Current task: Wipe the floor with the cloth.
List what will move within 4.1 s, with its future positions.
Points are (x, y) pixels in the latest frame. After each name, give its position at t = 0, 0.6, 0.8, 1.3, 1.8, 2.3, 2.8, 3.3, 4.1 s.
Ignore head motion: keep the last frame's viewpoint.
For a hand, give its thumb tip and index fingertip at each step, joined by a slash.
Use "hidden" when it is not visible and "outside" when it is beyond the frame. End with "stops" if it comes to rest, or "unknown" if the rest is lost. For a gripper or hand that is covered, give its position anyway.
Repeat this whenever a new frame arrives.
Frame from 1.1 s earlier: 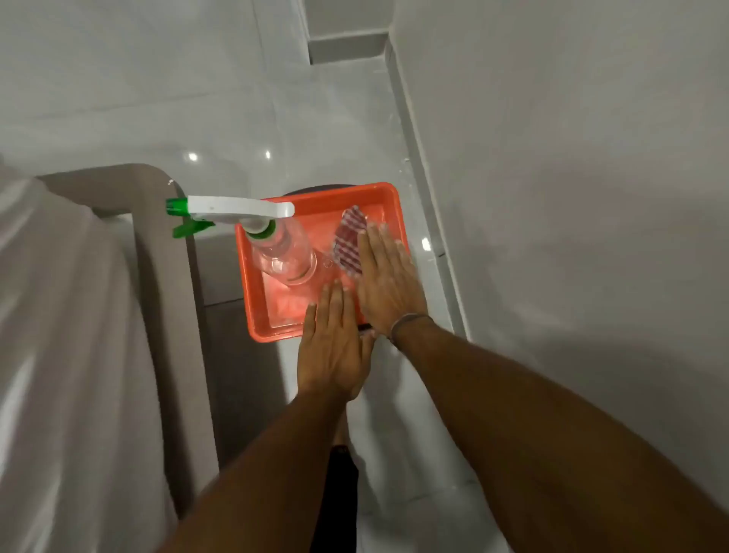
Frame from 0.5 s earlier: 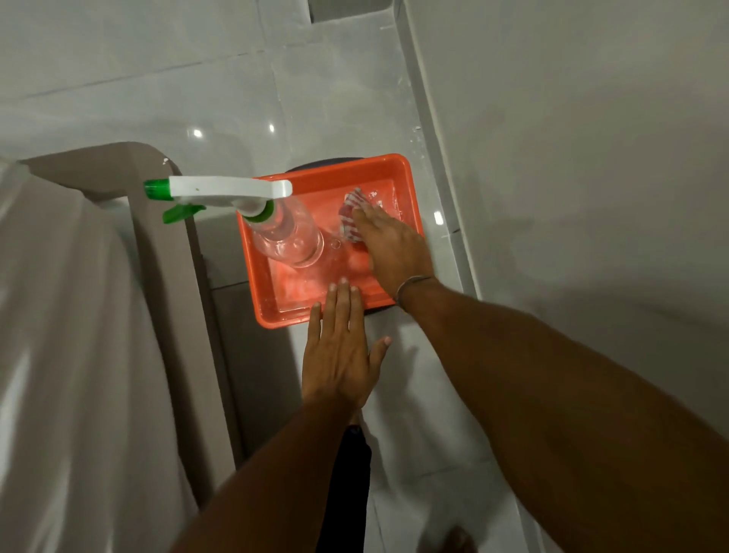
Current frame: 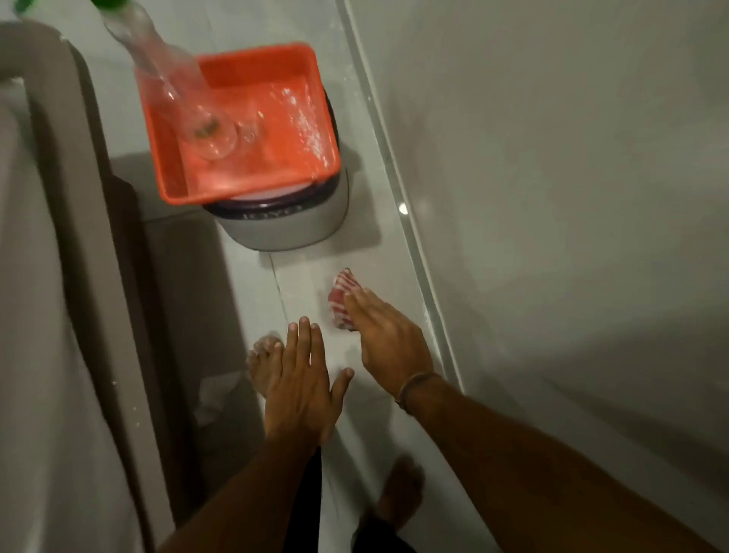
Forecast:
red and white checked cloth: (344, 299) (403, 303) (412, 303) (416, 305) (435, 366) (451, 419) (437, 368) (400, 260) (404, 271)
left hand: (352, 369)/(316, 329) (364, 354)/(349, 324) (360, 356)/(350, 326) stops
right hand: (365, 343)/(356, 302) (401, 329)/(404, 302) (399, 321)/(398, 297) (406, 319)/(413, 300) (425, 385)/(434, 367) (436, 441)/(447, 419) (422, 384)/(432, 364) (387, 274)/(396, 254) (389, 287)/(400, 265)

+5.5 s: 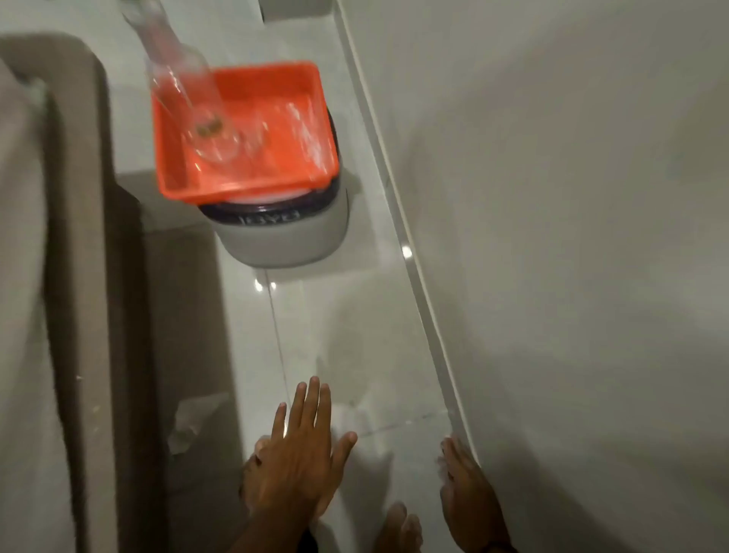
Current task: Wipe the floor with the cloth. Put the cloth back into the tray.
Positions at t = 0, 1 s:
left hand: (351, 432)/(324, 390) (274, 189)/(249, 168)
right hand: (448, 469)/(446, 452) (268, 151)/(264, 105)

